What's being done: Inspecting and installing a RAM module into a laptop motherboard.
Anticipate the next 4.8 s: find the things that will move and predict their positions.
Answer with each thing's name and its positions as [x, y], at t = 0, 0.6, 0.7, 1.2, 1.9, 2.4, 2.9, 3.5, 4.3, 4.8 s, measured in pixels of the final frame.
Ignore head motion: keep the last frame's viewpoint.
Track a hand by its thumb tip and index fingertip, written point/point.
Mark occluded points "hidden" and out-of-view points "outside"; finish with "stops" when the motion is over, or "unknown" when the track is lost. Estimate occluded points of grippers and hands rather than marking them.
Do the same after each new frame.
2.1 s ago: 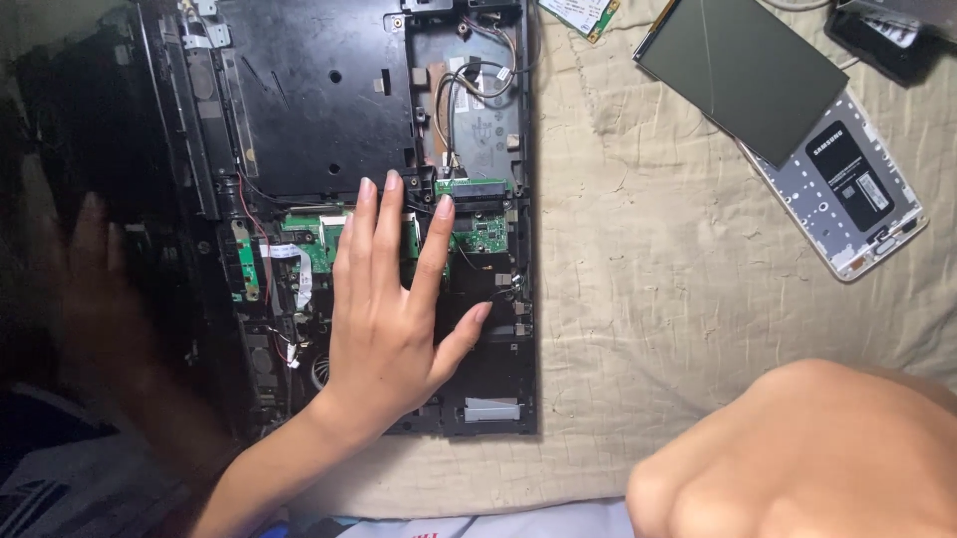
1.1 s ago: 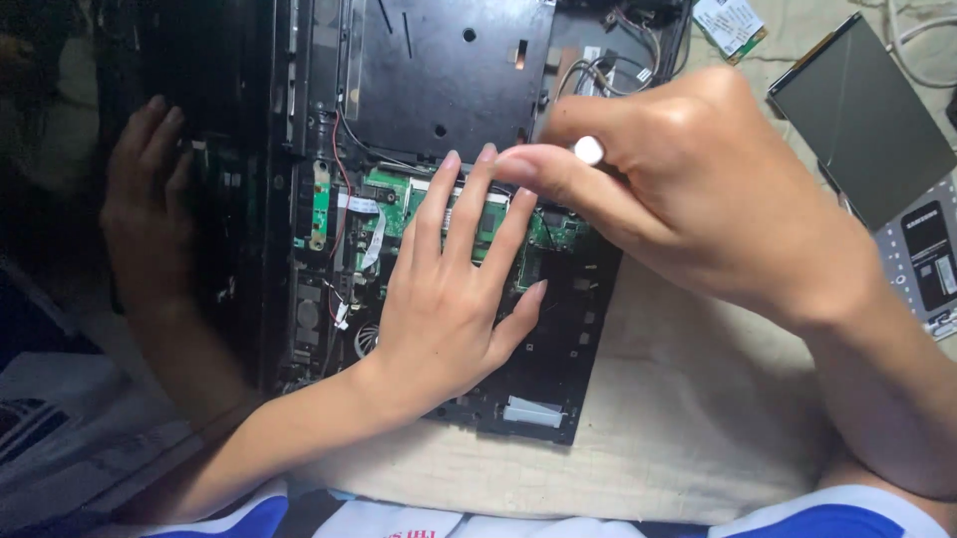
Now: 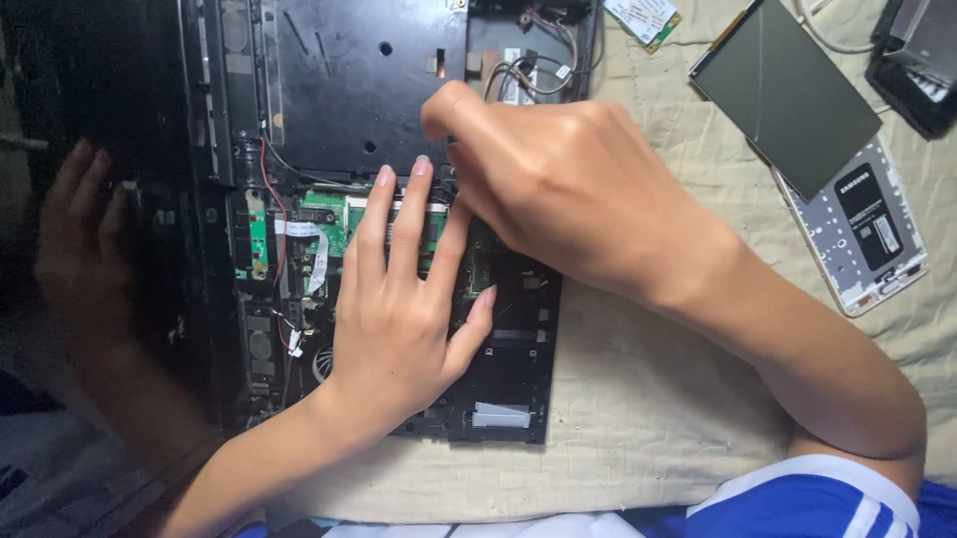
right hand: [462, 143]/[453, 133] [462, 150]/[418, 135] [436, 148]/[447, 151] [430, 160]/[468, 168] [476, 164]/[391, 145] [477, 162]/[389, 141] [456, 160]/[399, 111] [507, 158]/[464, 122] outside outside

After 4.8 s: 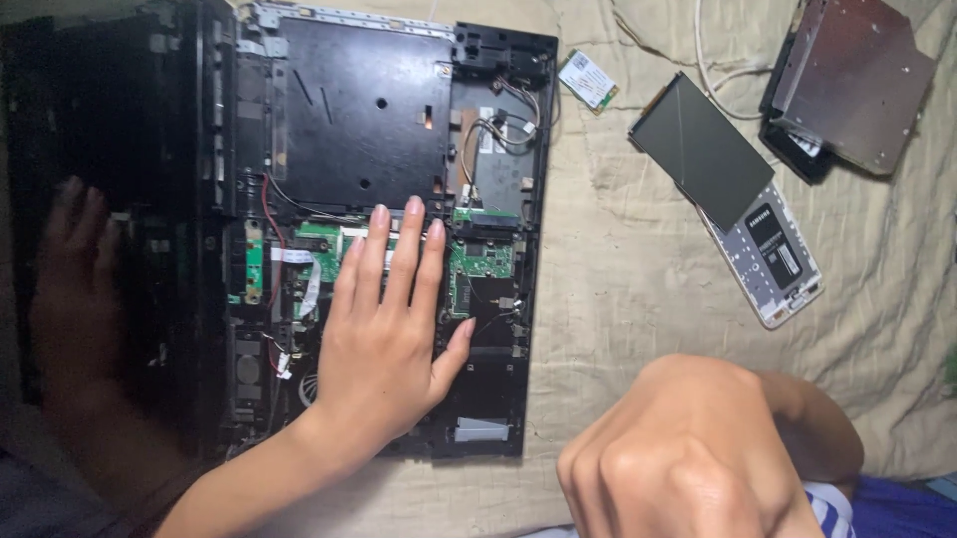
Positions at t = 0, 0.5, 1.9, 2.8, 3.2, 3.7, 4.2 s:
white precision screwdriver: hidden hidden [654, 400] [625, 370] [517, 380] [535, 357] [542, 374]
right hand: outside/[707, 490] [752, 520]/[690, 486] [613, 502]/[602, 468] [577, 470]/[580, 435] [533, 401]/[543, 380] [531, 366]/[481, 356] [529, 350]/[486, 348]

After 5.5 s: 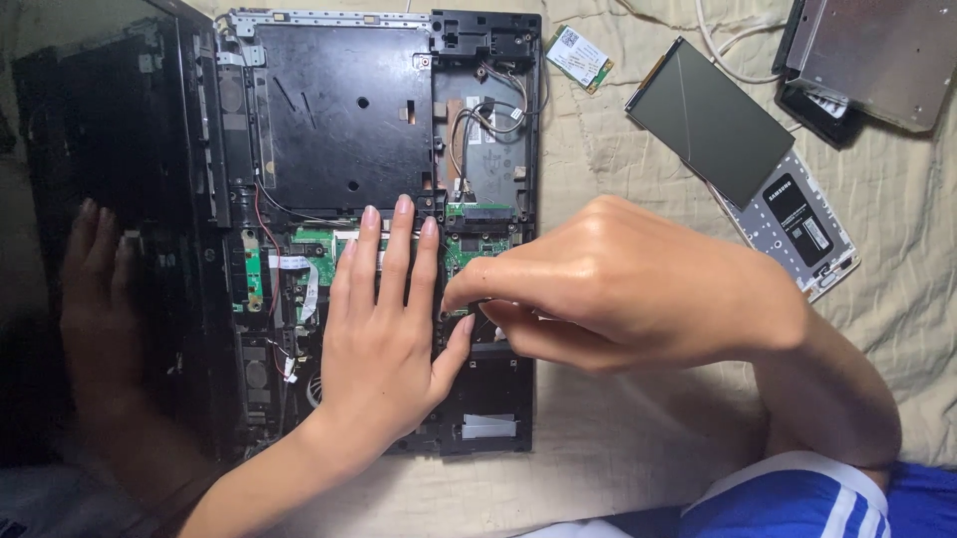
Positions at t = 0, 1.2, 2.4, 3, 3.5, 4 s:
right hand: [504, 310]/[468, 304] [509, 268]/[466, 257] [498, 192]/[517, 189] [499, 204]/[522, 200] [497, 204]/[522, 202] [499, 204]/[529, 196]

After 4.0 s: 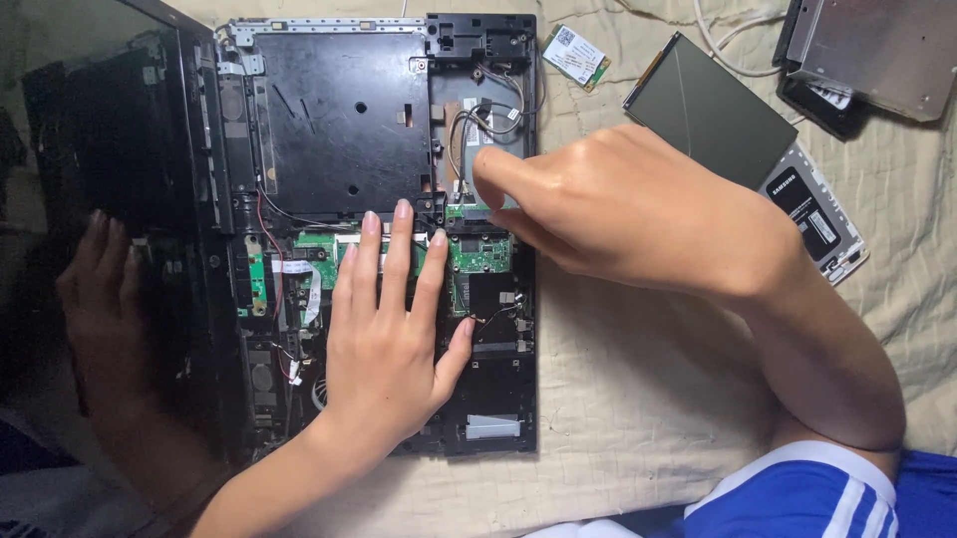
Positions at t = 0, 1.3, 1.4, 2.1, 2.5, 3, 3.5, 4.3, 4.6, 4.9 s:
right hand: [502, 201]/[532, 193] [526, 194]/[534, 190] [526, 194]/[531, 188] [514, 193]/[526, 188] [498, 185]/[546, 188] [502, 187]/[540, 187] [500, 188]/[535, 186] [484, 193]/[470, 179] [481, 210]/[507, 210] [477, 224]/[503, 235]

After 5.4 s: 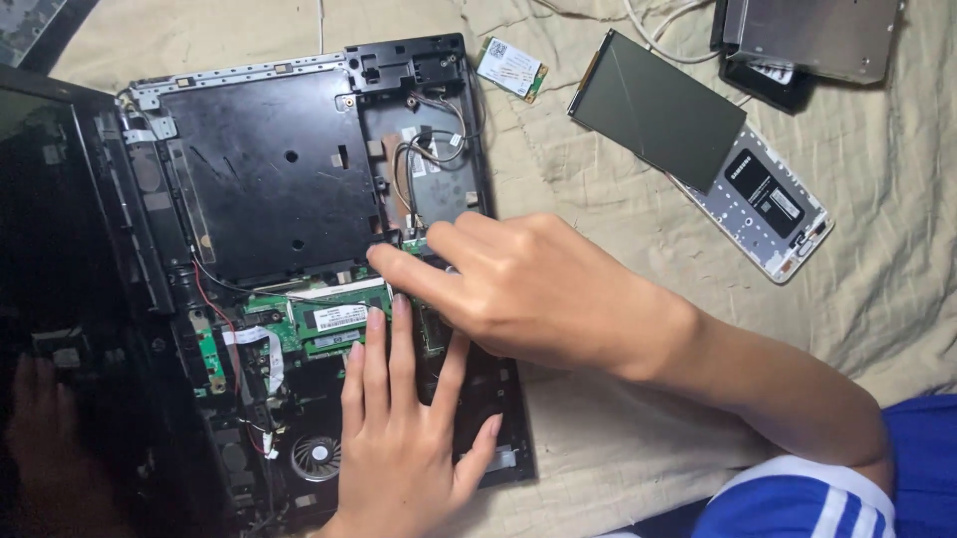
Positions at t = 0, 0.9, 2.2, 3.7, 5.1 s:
right hand: [447, 256]/[387, 251] [461, 258]/[423, 262] [468, 249]/[427, 260] [475, 250]/[462, 275] [470, 254]/[403, 255]

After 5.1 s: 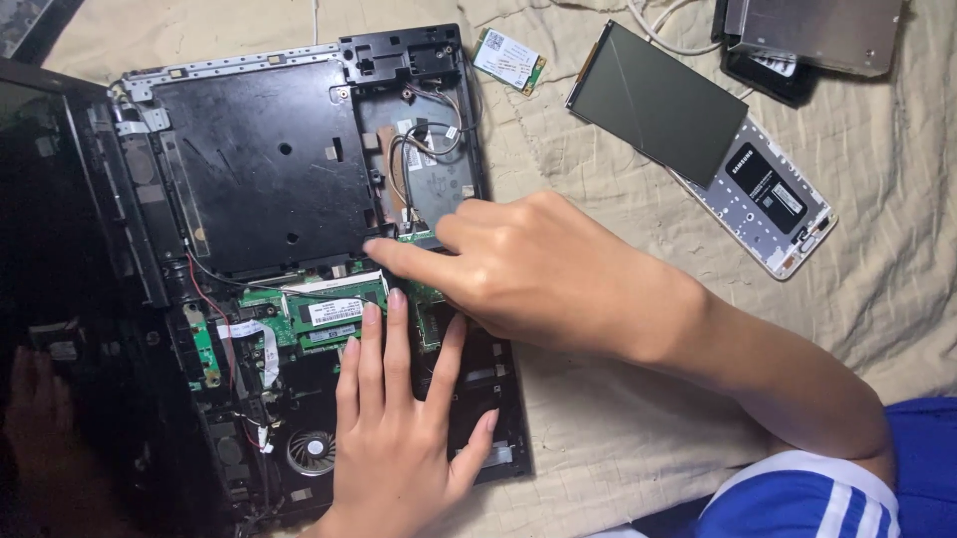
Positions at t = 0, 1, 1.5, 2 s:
right hand: [463, 246]/[395, 246] [446, 245]/[369, 228] [451, 251]/[414, 248] [459, 256]/[384, 240]

